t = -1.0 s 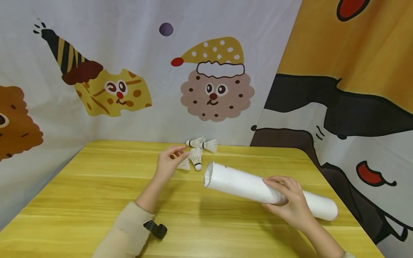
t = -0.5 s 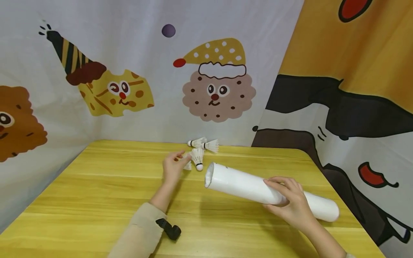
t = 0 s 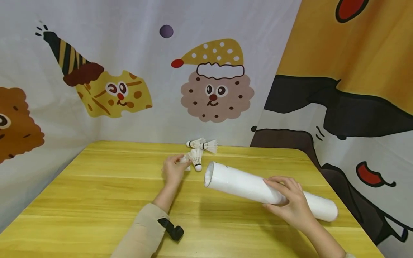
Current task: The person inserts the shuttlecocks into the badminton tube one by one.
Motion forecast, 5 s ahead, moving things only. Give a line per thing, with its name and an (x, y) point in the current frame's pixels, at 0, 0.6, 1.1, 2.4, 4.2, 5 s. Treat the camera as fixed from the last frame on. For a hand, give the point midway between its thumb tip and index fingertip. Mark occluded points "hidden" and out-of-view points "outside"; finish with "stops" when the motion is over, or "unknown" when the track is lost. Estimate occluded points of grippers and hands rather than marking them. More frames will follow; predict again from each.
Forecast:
white shuttlecock: (185, 162) (179, 162) (175, 162) (189, 164) hidden hidden
left hand: (187, 159) (177, 158) (169, 156) (182, 154) (212, 177) (195, 154)

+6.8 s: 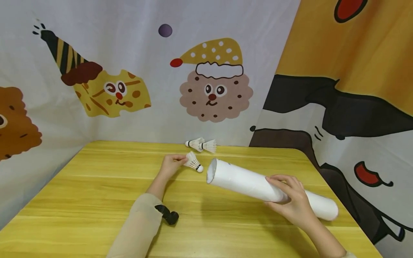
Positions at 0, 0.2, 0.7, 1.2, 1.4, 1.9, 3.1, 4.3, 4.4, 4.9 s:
white shuttlecock: (193, 162) (191, 162) (187, 159) (189, 156) (191, 157) (195, 158) (210, 169) hidden hidden hidden
left hand: (188, 159) (186, 160) (181, 158) (182, 156) (183, 157) (187, 160) (212, 178) (214, 180) (214, 179) (210, 169)

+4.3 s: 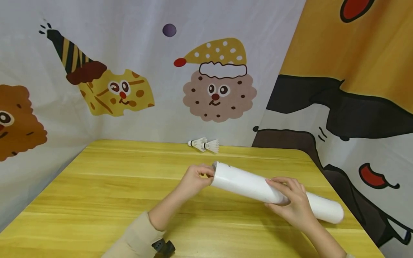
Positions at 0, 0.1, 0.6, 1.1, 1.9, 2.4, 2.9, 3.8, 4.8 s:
white shuttlecock: (197, 144) (197, 144) (197, 144) (197, 144) (197, 144) (197, 144) (196, 142) (193, 148) (182, 148)
left hand: (217, 180) (217, 179) (212, 169) (200, 154) (199, 148) (201, 147) (197, 147) (186, 150) (173, 148)

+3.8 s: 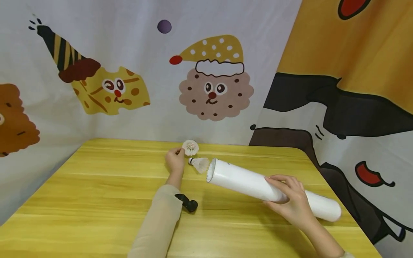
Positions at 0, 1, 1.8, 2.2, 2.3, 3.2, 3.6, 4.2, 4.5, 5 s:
white shuttlecock: (190, 148) (178, 147) (191, 163) (198, 170) (199, 172) (203, 177) (204, 181) hidden hidden hidden
left hand: (183, 149) (169, 147) (184, 159) (193, 164) (196, 166) (203, 174) (207, 177) (210, 177) (208, 175) (194, 162)

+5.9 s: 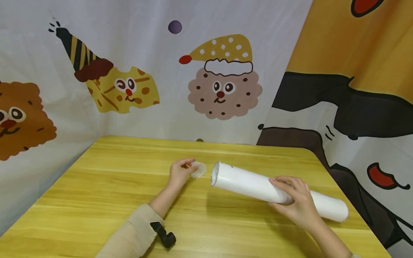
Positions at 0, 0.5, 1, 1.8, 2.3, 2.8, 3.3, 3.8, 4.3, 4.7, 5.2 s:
white shuttlecock: (199, 169) (198, 168) (195, 169) (198, 164) (203, 165) (204, 165) (215, 176) (219, 179) (216, 180) hidden hidden
left hand: (197, 164) (197, 164) (195, 162) (193, 156) (197, 156) (196, 156) (209, 166) (214, 172) (215, 174) stops

